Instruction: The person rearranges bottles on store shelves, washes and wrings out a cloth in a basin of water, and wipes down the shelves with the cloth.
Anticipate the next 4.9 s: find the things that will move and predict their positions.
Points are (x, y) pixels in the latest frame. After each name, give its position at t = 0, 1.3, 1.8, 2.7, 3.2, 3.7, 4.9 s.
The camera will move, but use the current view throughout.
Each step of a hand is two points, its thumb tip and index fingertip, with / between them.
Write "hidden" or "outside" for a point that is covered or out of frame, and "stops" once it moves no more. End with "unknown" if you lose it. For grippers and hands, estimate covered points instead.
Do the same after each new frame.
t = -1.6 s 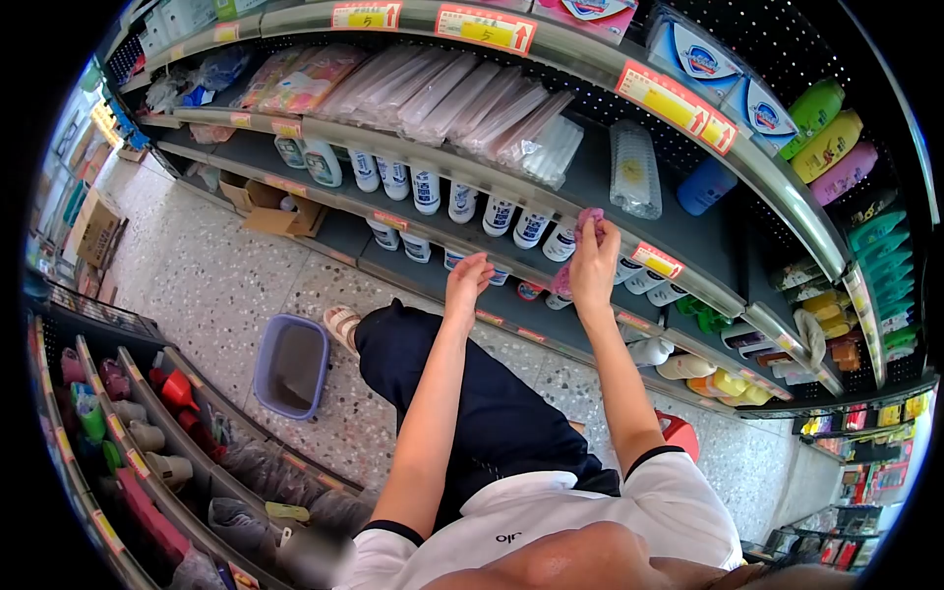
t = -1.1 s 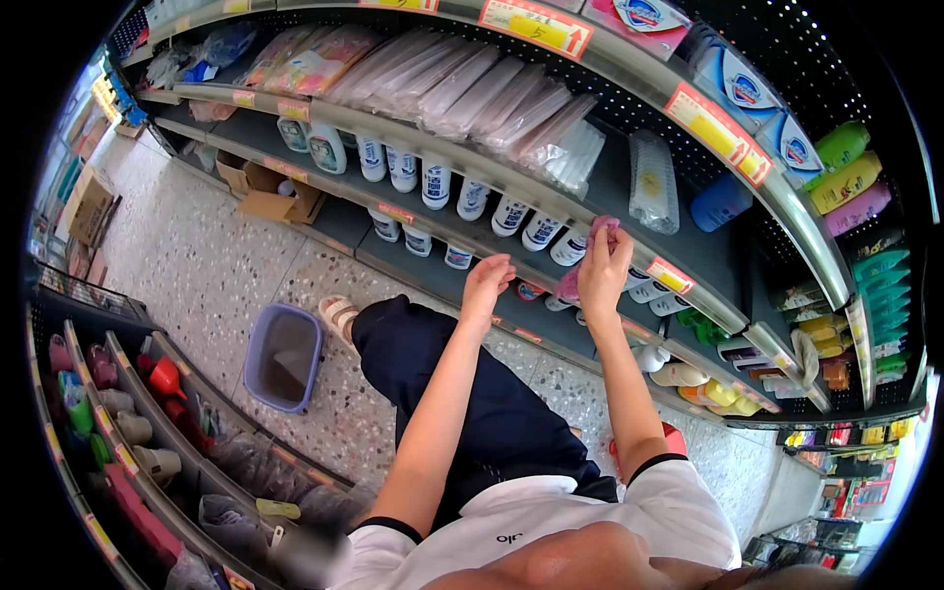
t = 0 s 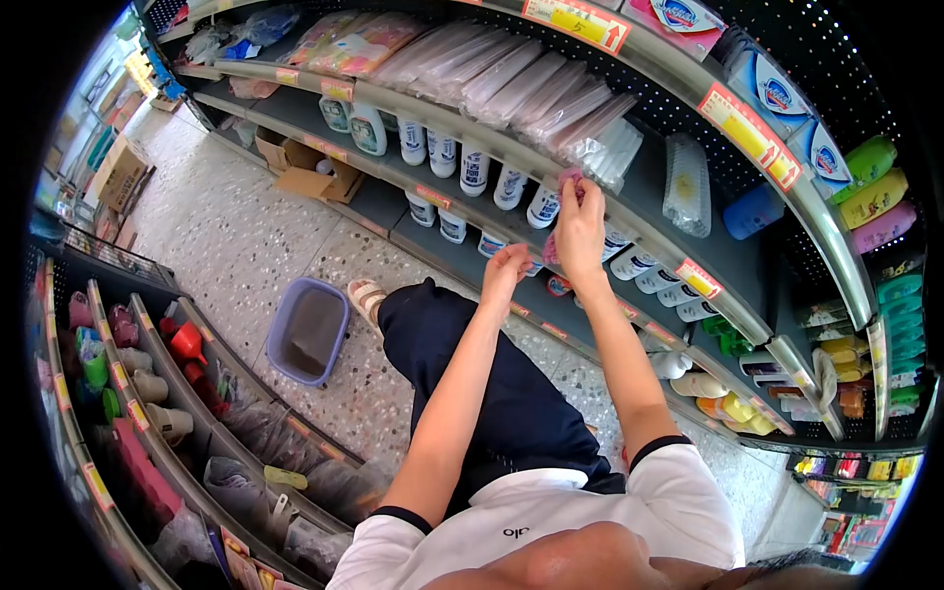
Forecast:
pink cleaning cloth: (558, 221) (528, 290) (527, 279) (491, 248) (517, 271) (504, 267) (480, 253)
left hand: (521, 250)/(527, 246) (489, 257)/(484, 246) (450, 242)/(451, 235) (448, 244)/(450, 238) (444, 248)/(444, 241) (406, 241)/(409, 234) (418, 244)/(421, 236)
right hand: (570, 212)/(571, 179) (546, 274)/(545, 254) (538, 264)/(537, 248) (496, 240)/(493, 218) (525, 255)/(523, 234) (512, 247)/(510, 229) (485, 233)/(483, 214)

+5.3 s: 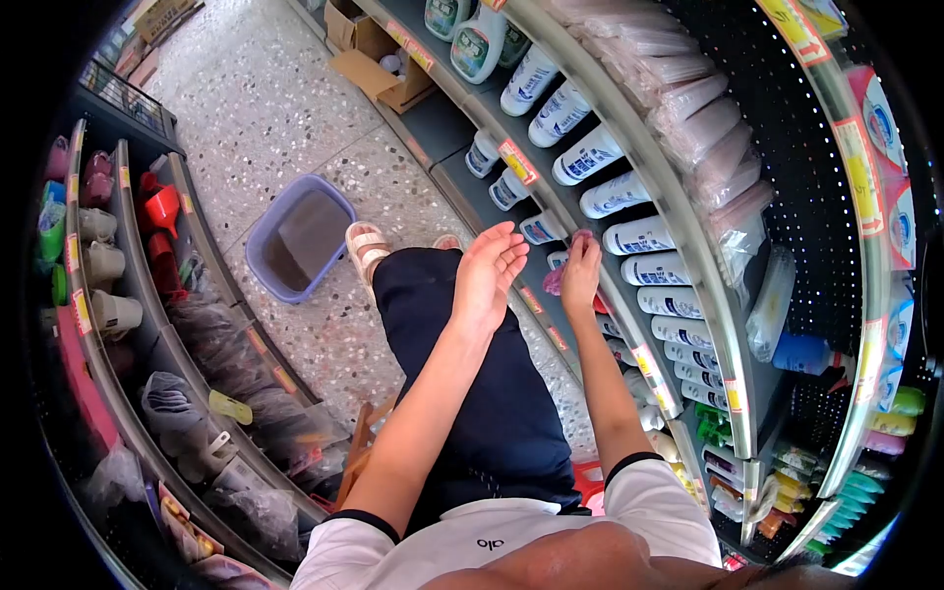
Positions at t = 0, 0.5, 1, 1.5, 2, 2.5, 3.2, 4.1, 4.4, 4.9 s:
pink cleaning cloth: (559, 273) (555, 203) (507, 208) (484, 175) (466, 152) (464, 149) (473, 204) (641, 377) (645, 370) (659, 380)
left hand: (505, 236)/(510, 226) (498, 233)/(506, 222) (497, 231)/(506, 222) (492, 228)/(501, 220) (488, 223)/(498, 216) (482, 220)/(493, 211) (482, 223)/(489, 214) (637, 344)/(643, 333) (642, 329)/(649, 327) (653, 323)/(660, 328)
right hand: (575, 256)/(582, 234) (548, 220)/(556, 197) (523, 182)/(532, 160) (498, 149)/(506, 127) (476, 119)/(484, 103) (467, 117)/(470, 102) (485, 177)/(483, 168) (671, 382)/(675, 343) (655, 388)/(661, 361) (665, 418)/(671, 396)

